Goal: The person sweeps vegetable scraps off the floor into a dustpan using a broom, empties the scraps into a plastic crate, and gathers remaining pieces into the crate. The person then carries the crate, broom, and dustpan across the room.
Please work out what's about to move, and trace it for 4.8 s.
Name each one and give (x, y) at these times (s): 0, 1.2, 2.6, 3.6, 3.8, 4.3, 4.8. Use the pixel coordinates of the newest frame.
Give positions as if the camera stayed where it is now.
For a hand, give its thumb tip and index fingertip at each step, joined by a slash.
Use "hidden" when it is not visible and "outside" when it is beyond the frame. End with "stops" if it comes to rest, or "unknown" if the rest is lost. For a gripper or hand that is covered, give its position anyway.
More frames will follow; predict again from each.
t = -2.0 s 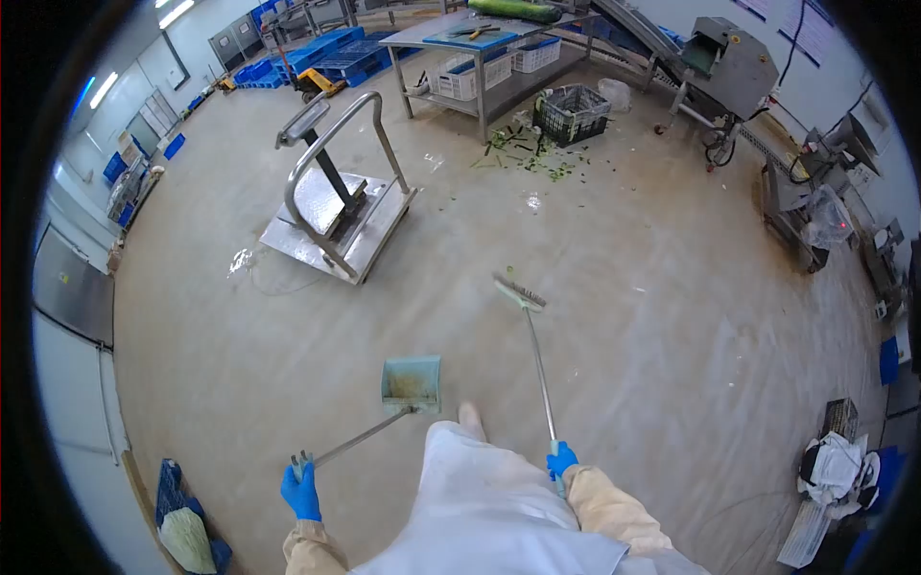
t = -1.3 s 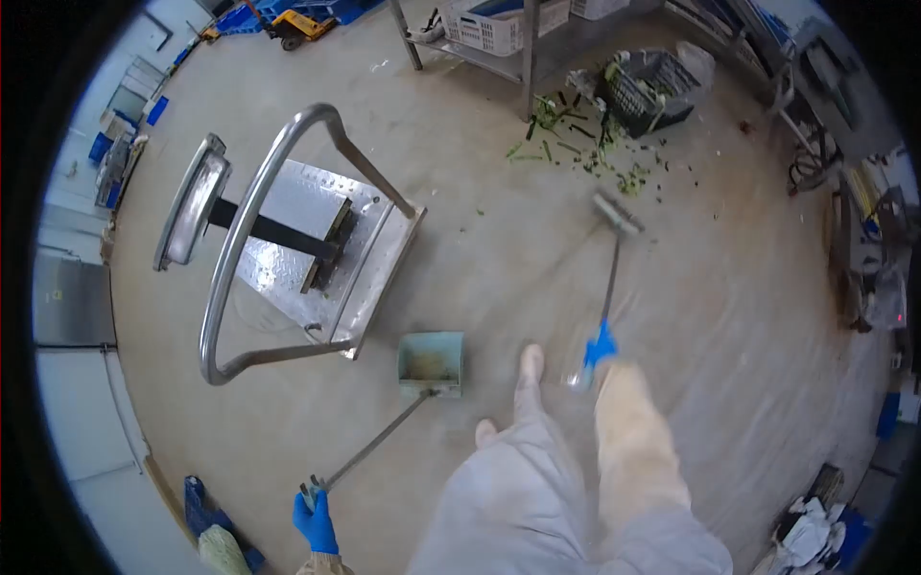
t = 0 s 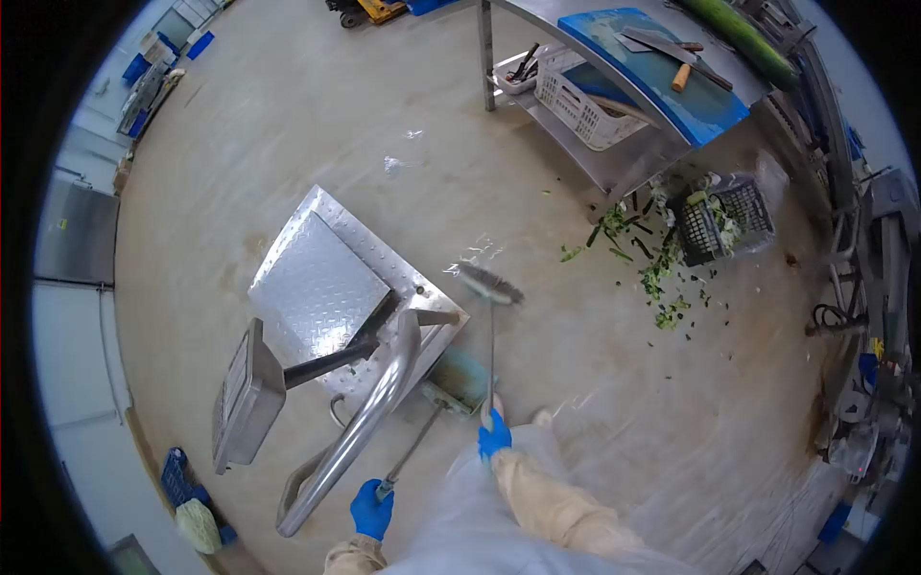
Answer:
long-handled pale green broom: (492, 345) (646, 266) (570, 165) (403, 29) (416, 22) (423, 51) (426, 53)
long-handled teal dustpan: (458, 382) (509, 338) (487, 93) (365, 26) (365, 6) outside (436, 5)
left hand: (390, 494)/(381, 488) (427, 428)/(414, 425) (403, 163)/(390, 165) (296, 46)/(290, 49) (303, 20)/(297, 21) outside outside
right hand: (481, 431)/(492, 411) (679, 310)/(675, 311) (567, 182)/(566, 188) (407, 38)/(404, 39) (421, 28)/(417, 29) (386, 54)/(399, 58) (389, 41)/(397, 50)

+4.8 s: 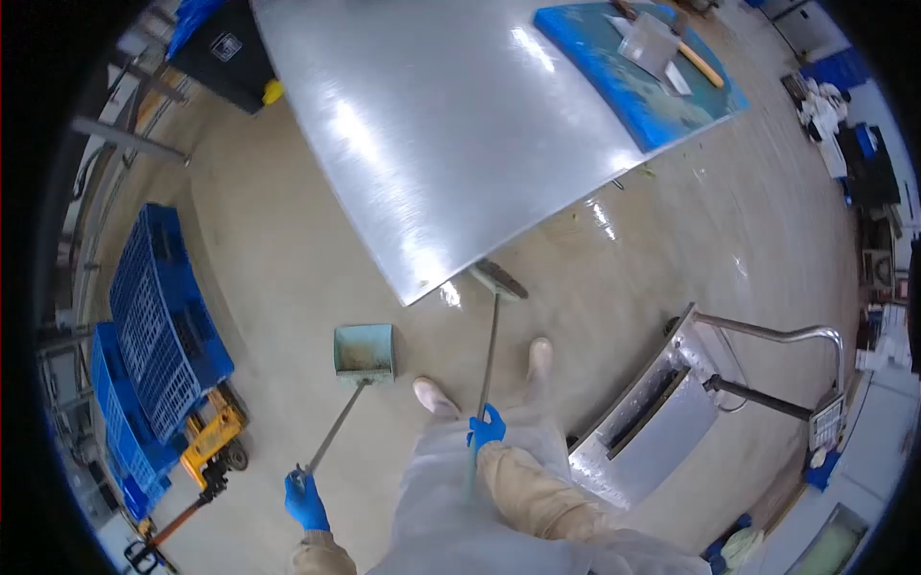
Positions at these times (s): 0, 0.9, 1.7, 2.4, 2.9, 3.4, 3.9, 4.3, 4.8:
long-handled pale green broom: (491, 359) (667, 206) (709, 175) (692, 130) (681, 108) (698, 94) (747, 177) (716, 118) (727, 118)
long-handled teal dustpan: (364, 355) (633, 243) (641, 217) (611, 237) (642, 192) (671, 182) (689, 188) (701, 147) (696, 134)
pile of green vegetable scraps: (661, 139) (661, 139) (676, 106) (678, 85) (671, 82) (668, 84) (662, 87) (634, 87) (611, 97)
left hand: (307, 476)/(299, 473) (592, 349)/(583, 341) (675, 302)/(664, 287) (629, 318)/(628, 316) (700, 264)/(691, 254) (727, 234)/(721, 226) (753, 248)/(745, 245) (756, 218)/(748, 210) (765, 201)/(753, 179)
right hand: (473, 421)/(485, 404) (658, 252)/(662, 245) (736, 227)/(731, 214) (722, 148)/(720, 153) (718, 136)/(711, 131) (714, 100)/(714, 105) (792, 214)/(784, 205) (750, 157)/(744, 149) (765, 145)/(757, 139)

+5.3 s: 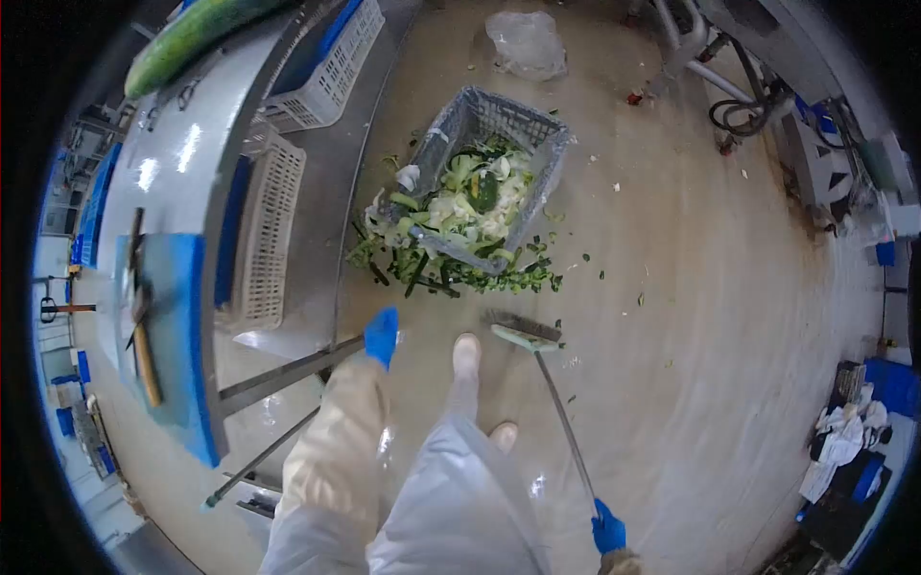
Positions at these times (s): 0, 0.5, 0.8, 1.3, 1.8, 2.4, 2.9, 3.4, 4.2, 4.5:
long-handled pale green broom: (564, 420) (560, 390) (561, 389) (561, 387) (561, 390) (569, 397) hidden hidden (629, 380) (655, 354)
black plastic crate with clear liner: (479, 180) (479, 180) (479, 180) (479, 180) (479, 180) (479, 180) (479, 180) (479, 180) (486, 170) (495, 208)
long light green peel strip: (404, 227) (428, 232) (479, 206) (479, 206) (479, 206) (479, 206) (479, 206) (479, 206) (492, 203) (505, 250)
left hand: (392, 318)/(387, 309) (412, 220)/(406, 209) (412, 180)/(409, 176) (398, 185)/(393, 184) (496, 236)/(498, 224) (471, 212)/(460, 203) unknown
right hand: (594, 519)/(598, 500) (598, 500)/(603, 485) (603, 495)/(606, 481) (605, 494)/(610, 476) (601, 500)/(604, 482) (613, 505)/(617, 489) unknown

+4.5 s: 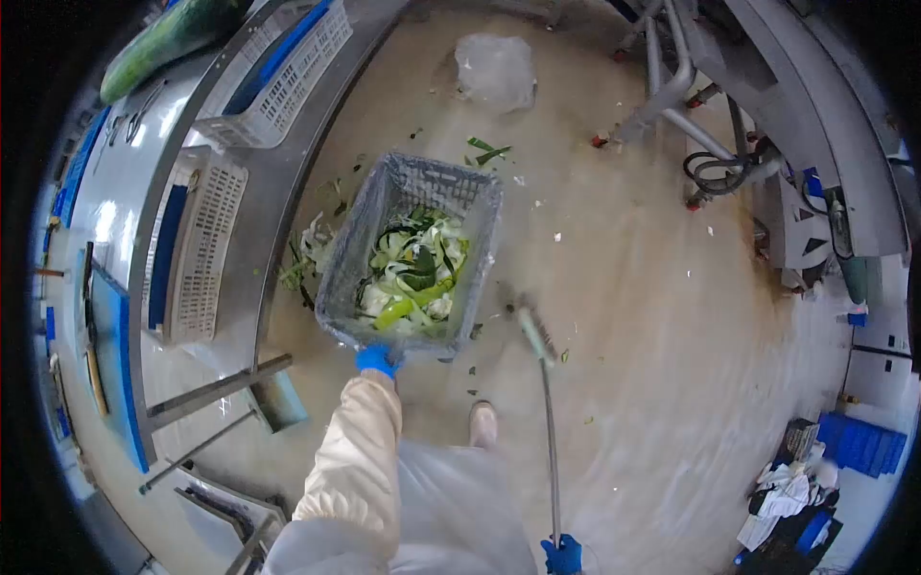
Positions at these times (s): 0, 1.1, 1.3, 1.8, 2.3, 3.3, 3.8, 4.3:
long-handled pale green broom: (551, 431) (409, 217) (413, 242) (381, 426) (390, 453) (484, 463) (565, 541) (555, 445)
black plastic crate with clear liner: (413, 256) (417, 351) (420, 363) (382, 493) (377, 501) stops
pile of green vegetable scraps: (308, 259) (308, 259) (308, 259) (308, 259) (308, 259) (388, 334) (411, 323) (411, 323)
long light green peel strip: (414, 303) (399, 381) (408, 391) (382, 508) (375, 519) stops
left hand: (383, 341)/(379, 335) (372, 432)/(369, 429) (379, 447)/(375, 443) (354, 545)/(349, 542) (410, 554)/(406, 545) (515, 527)/(511, 511) outside (590, 521)/(577, 509)
right hand: (556, 540)/(560, 529) (446, 276)/(449, 273) (447, 296)/(447, 292) (399, 472)/(400, 466) (428, 519)/(430, 520) (486, 462)/(488, 469) (556, 565)/(550, 571) (550, 457)/(553, 468)

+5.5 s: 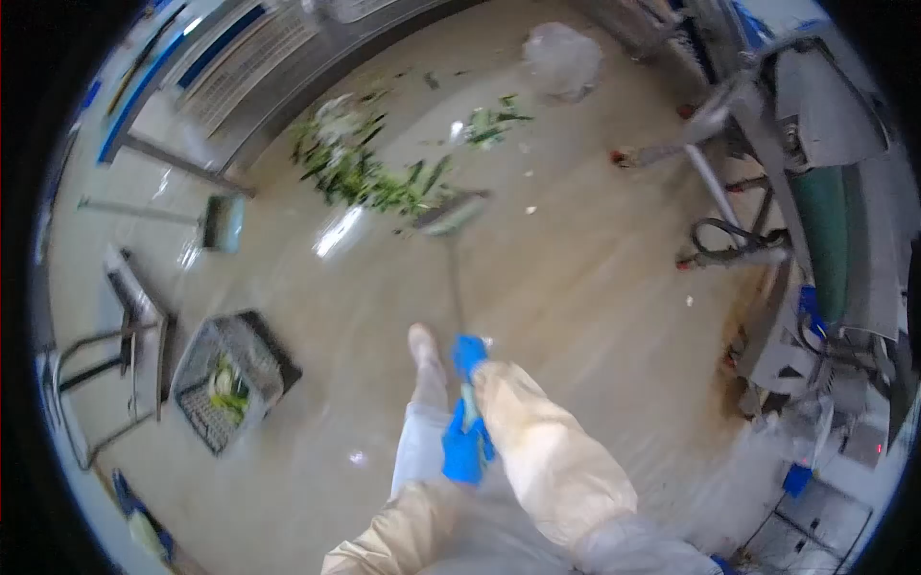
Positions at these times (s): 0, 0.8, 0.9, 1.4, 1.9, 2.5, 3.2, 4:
long-handled pale green broom: (459, 309) (669, 359) (686, 364) (656, 329) (513, 224) (622, 329) (610, 237) (645, 250)
left hand: (477, 424)/(470, 403) (653, 397)/(655, 397) (682, 388)/(685, 388) (651, 359)/(651, 356) (536, 322)/(529, 305) (614, 419)/(607, 391) (598, 355)/(583, 329) (647, 336)/(636, 311)
right hand: (453, 341)/(451, 354) (659, 386)/(655, 391) (682, 382)/(678, 386) (651, 346)/(651, 346) (504, 268)/(505, 256) (612, 361)/(608, 371) (605, 280)/(600, 290) (648, 278)/(640, 287)

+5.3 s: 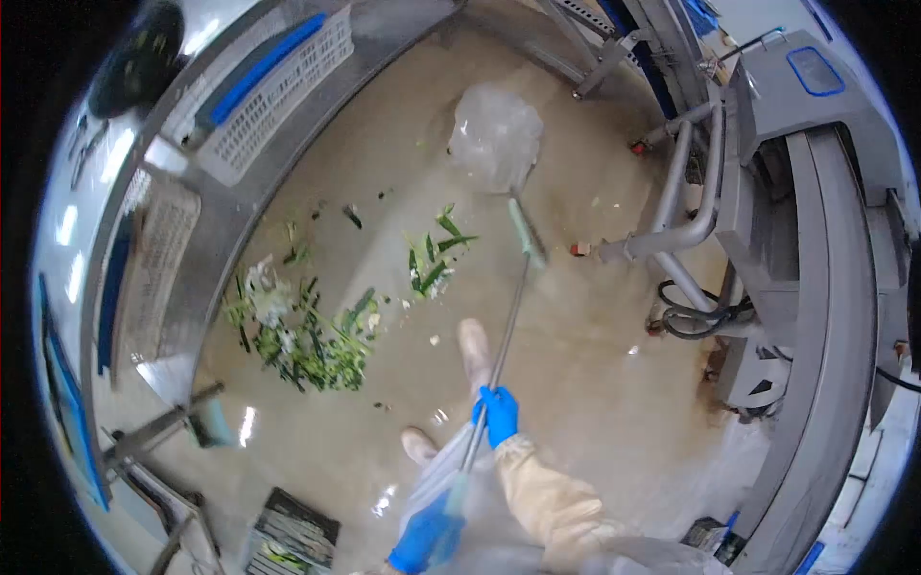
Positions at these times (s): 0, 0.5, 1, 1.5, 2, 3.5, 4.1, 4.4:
long-handled pale green broom: (504, 352) (600, 192) (608, 185) (476, 201) (575, 193) (463, 257) (430, 157) (526, 126)
crumpled clear plastic bag: (495, 137) (495, 137) (495, 137) (468, 126) (408, 125) (408, 125) (408, 118) (519, 91)
pile of green vegetable scraps: (302, 331) (302, 331) (302, 331) (302, 331) (302, 331) (308, 307) (295, 290) (295, 290)
left hand: (455, 519)/(455, 494) (568, 218)/(565, 220) (608, 191)/(599, 193) (495, 256)/(483, 249) (592, 276)/(565, 258) (458, 293)/(458, 289) (365, 333)/(369, 330) (411, 294)/(414, 293)
right hand: (486, 387)/(485, 396) (587, 208)/(588, 213) (597, 204)/(596, 206) (448, 244)/(446, 245) (546, 240)/(559, 235) (518, 281)/(513, 282) (455, 172)/(450, 171) (547, 145)/(542, 141)

